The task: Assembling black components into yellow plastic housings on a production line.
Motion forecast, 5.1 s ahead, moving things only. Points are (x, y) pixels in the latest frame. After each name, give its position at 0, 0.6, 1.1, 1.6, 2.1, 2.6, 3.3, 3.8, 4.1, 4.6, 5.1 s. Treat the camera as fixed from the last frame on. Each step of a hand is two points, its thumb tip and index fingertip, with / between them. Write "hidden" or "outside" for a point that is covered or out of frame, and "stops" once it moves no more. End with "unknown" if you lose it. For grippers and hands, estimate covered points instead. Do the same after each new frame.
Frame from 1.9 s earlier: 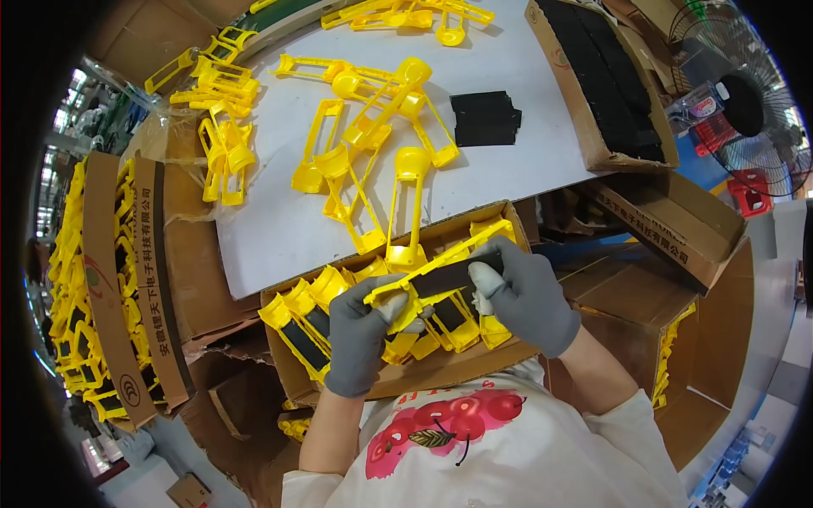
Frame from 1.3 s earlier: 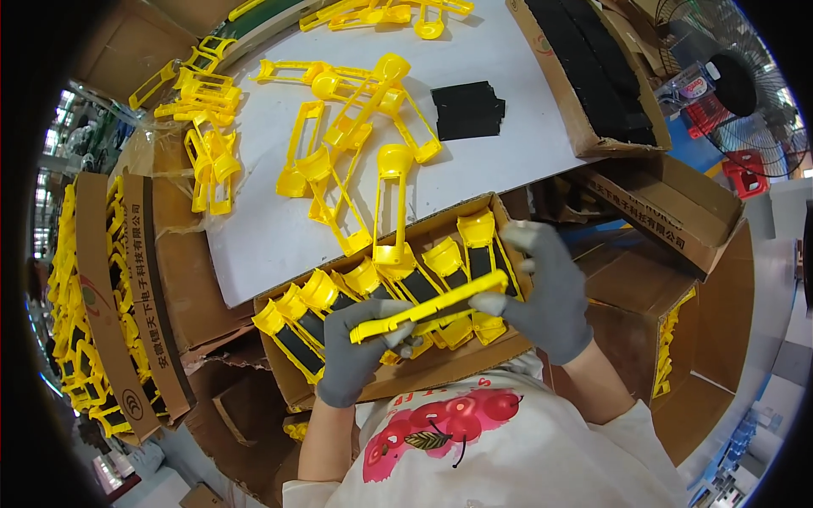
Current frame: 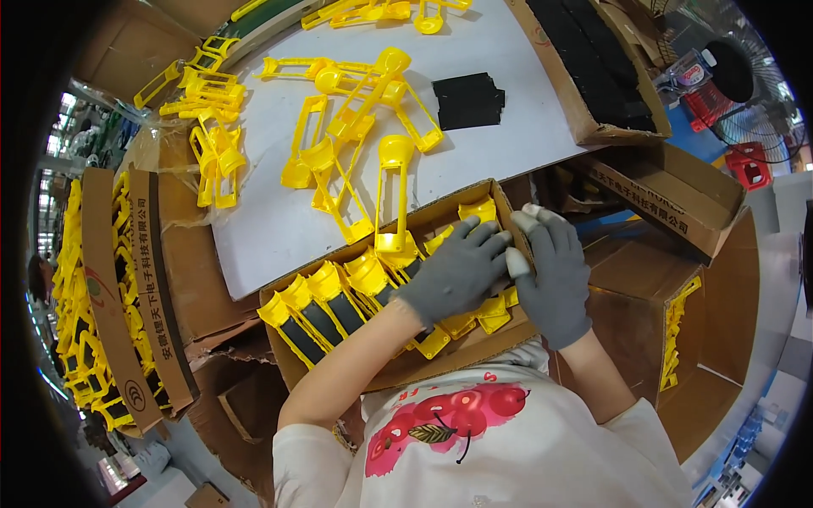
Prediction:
yellow plastic housing: (489, 305) (473, 281) stops
yellow plastic housing: (393, 193) (393, 193) (407, 193) (370, 206) (411, 239) (432, 251) (464, 297) (477, 263) (506, 247) stops
yellow plastic housing: (337, 190) (337, 190) (337, 190) (337, 190) (337, 190) (337, 190) (337, 190) (337, 190) (337, 190) (339, 196) (362, 222)
black rectangular strip: hidden hidden hidden (473, 119) (450, 250) (444, 267) (469, 268) (484, 269) (508, 252) stops
black rectangular strip: hidden hidden hidden hidden (482, 124) (482, 124) (482, 124) (482, 124) (482, 124) (471, 126) (503, 128)
left hand: (498, 282)/(504, 259) (465, 289)/(482, 264) (420, 159)/(383, 148) (334, 211)/(327, 177) (367, 273)/(371, 255) (399, 284)/(405, 265) (436, 302)/(438, 291) (457, 252)/(459, 239) (456, 209)/(445, 185) (314, 176)/(310, 136) (321, 243)/(325, 222)
right hand: (518, 254)/(520, 220) (524, 254)/(526, 214) (501, 121)/(499, 105) (472, 130)/(470, 114) (478, 250)/(473, 233) (464, 266)/(469, 250) (497, 306)/(511, 297) (537, 266)/(556, 231) (525, 210)/(535, 185) (480, 130)/(477, 117) (492, 118)/(498, 105)

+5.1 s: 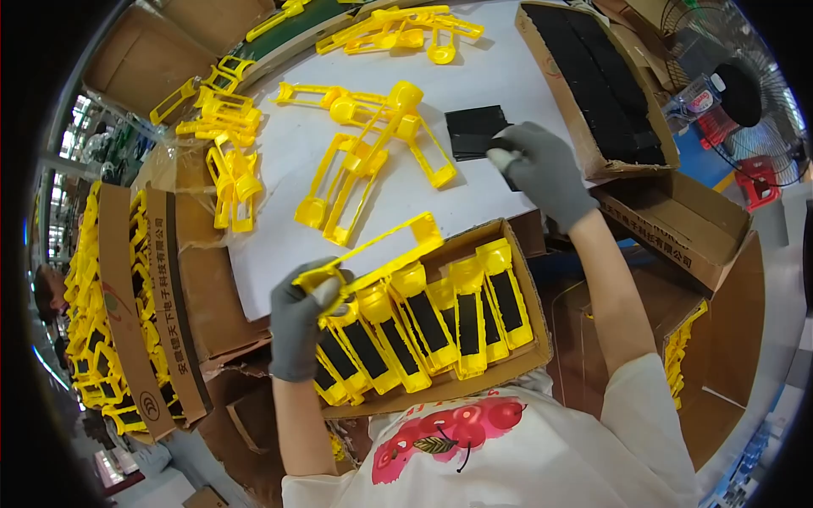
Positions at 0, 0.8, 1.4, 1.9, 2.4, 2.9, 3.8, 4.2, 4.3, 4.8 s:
yellow plastic housing: (371, 260) (446, 291) (482, 330) (490, 284) stops
yellow plastic housing: (382, 128) (382, 128) (382, 128) (382, 128) (376, 134) (319, 215) (437, 279) (449, 321) (454, 334) (463, 303)
black rectangular strip: (507, 168) (459, 300) (477, 296) (493, 293) stops
black rectangular strip: hidden hidden hidden hidden (475, 147) (489, 150) (453, 295) (460, 300) (461, 301) (468, 306)
left hand: (332, 279)/(336, 258) (419, 315)/(417, 299) (452, 337)/(454, 325) (462, 241)/(455, 213) (417, 109)/(387, 100) (288, 232)/(292, 215) (404, 313)/(409, 290) (420, 338)/(424, 318) (430, 343)/(434, 325) (445, 292)/(440, 274)
right hand: (496, 158)/(502, 144) (470, 303)/(481, 273) (500, 350)/(518, 334) (516, 202)/(523, 182) (491, 157)/(495, 139) (502, 161)/(512, 145) (473, 289)/(483, 271) (488, 316)/(502, 283) (492, 336)/(500, 319) (525, 259)/(534, 232)

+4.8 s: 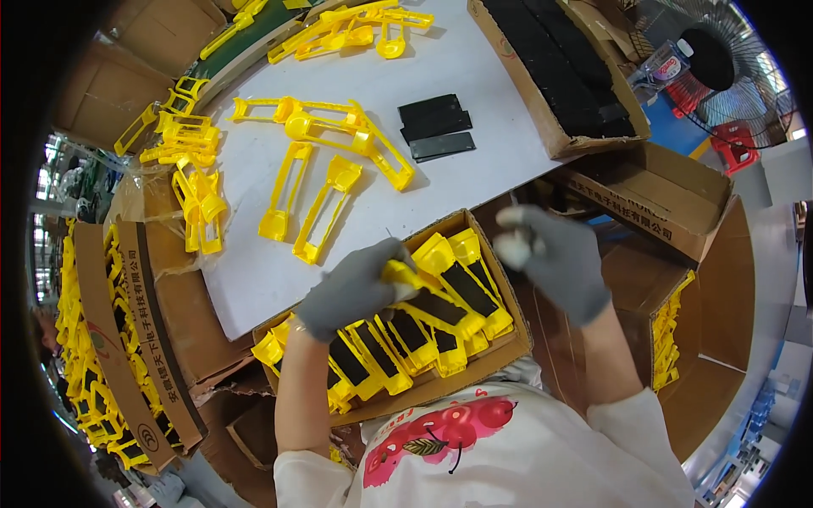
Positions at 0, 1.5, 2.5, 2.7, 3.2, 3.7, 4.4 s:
yellow plastic housing: (432, 301) (395, 314) (395, 314) (395, 314) hidden hidden hidden
yellow plastic housing: (327, 210) (400, 256) (417, 342) (406, 344) (395, 314) stops
yellow plastic housing: (286, 190) (286, 190) (286, 190) (286, 190) (286, 190) (300, 196) (349, 260)
black rectangular strip: (436, 305) (400, 318) (400, 318) (400, 318) hidden hidden hidden
black rectangular strip: (442, 145) (433, 266) hidden hidden (397, 317) stops
left hand: (415, 291)/(409, 273) (363, 298)/(369, 279) (396, 352)/(398, 336) (388, 344)/(380, 323) (306, 201)/(289, 191) (279, 235)/(271, 224) (317, 292)/(316, 268)
right hand: (493, 249)/(502, 220) (452, 257)/(456, 243) (460, 337)/(465, 324) (451, 358)/(460, 336) (477, 227)/(483, 211) (462, 153)/(468, 136) (468, 157)/(479, 151)

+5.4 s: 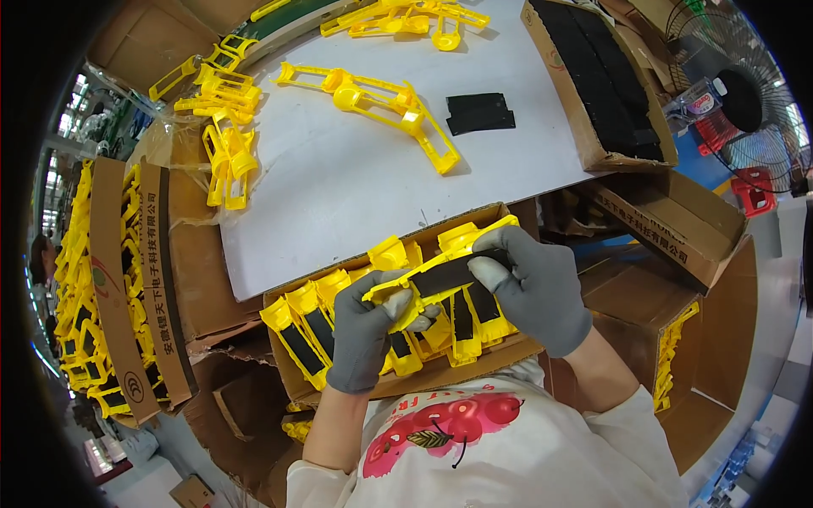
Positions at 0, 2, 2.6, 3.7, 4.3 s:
yellow plastic housing: (438, 259) (367, 289) stops
yellow plastic housing: (379, 109) (382, 162) (333, 191) (436, 269) (432, 339)
yellow plastic housing: (370, 88) (376, 126) (343, 190) stops
yellow plastic housing: (432, 137) (445, 177) (435, 165) stops
black rectangular strip: (453, 274) (369, 305) stops
black rectangular strip: hidden hidden (468, 120) (450, 280) hidden
left hand: (405, 293)/(408, 272) (347, 155)/(371, 128) (305, 223)/(306, 209) (403, 304)/(407, 283) (411, 345)/(413, 328)
right hand: (477, 262)/(484, 247) (510, 124)/(503, 108) (474, 119)/(474, 108) (470, 272)/(481, 257) (472, 333)/(478, 316)

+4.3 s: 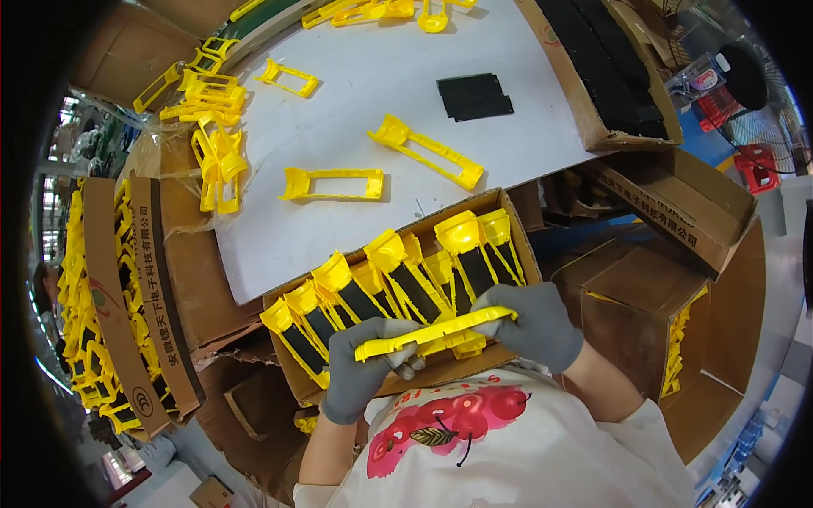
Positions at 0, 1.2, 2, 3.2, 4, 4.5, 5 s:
yellow plastic housing: (434, 333) (375, 300) stops
yellow plastic housing: (332, 185) (337, 193) (422, 258) (480, 297) (473, 302) stops
yellow plastic housing: (427, 152) (427, 152) (427, 152) (427, 152) (399, 155) (386, 211) (434, 251)
black rectangular strip: hidden (461, 117) (442, 270) (485, 304) (477, 304) stops
black rectangular strip: hidden hidden hidden hidden (468, 100) (497, 217) (467, 258)
left hand: (411, 343)/(412, 326) (299, 205)/(298, 195) (382, 297)/(388, 272) (455, 279)/(434, 220) (368, 169)/(364, 156) (346, 242)/(353, 228) (394, 287)/(401, 260)
right hand: (474, 327)/(479, 309) (472, 124)/(474, 107) (468, 262)/(469, 244) (505, 338)/(523, 304) (468, 118)/(466, 103) (513, 189)/(501, 161) (501, 247)/(503, 231)

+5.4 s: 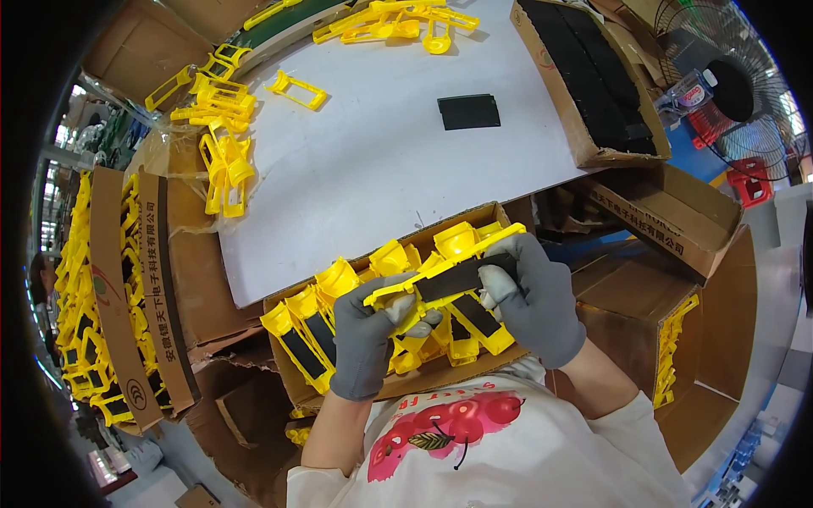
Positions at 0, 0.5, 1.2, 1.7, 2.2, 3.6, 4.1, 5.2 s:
yellow plastic housing: (445, 264) (444, 271) (444, 343) (439, 311) hidden hidden hidden hidden
black rectangular strip: (460, 278) (459, 286) (447, 307) (441, 319) hidden hidden hidden hidden
pile of yellow plastic housings: (222, 135) (222, 135) (222, 135) (219, 138) (215, 142) (242, 138) (243, 157) (270, 171)
pile of yellow plastic housings: (396, 23) (396, 23) (396, 23) (396, 23) (396, 23) (313, 81) (300, 99) (347, 135)
left hand: (406, 301)/(412, 278) (407, 305)/(415, 282) (427, 348)/(427, 329) (417, 294)/(402, 254) (232, 156)/(215, 145) (245, 69)/(231, 54) (224, 122)/(212, 120) (265, 177)/(266, 164)
right hand: (483, 274)/(489, 258) (483, 280)/(491, 266) (485, 350)/(497, 338) (471, 329)/(477, 284) (482, 218)/(503, 168) (353, 109)/(349, 80) (337, 132)/(335, 106) (389, 173)/(386, 144)

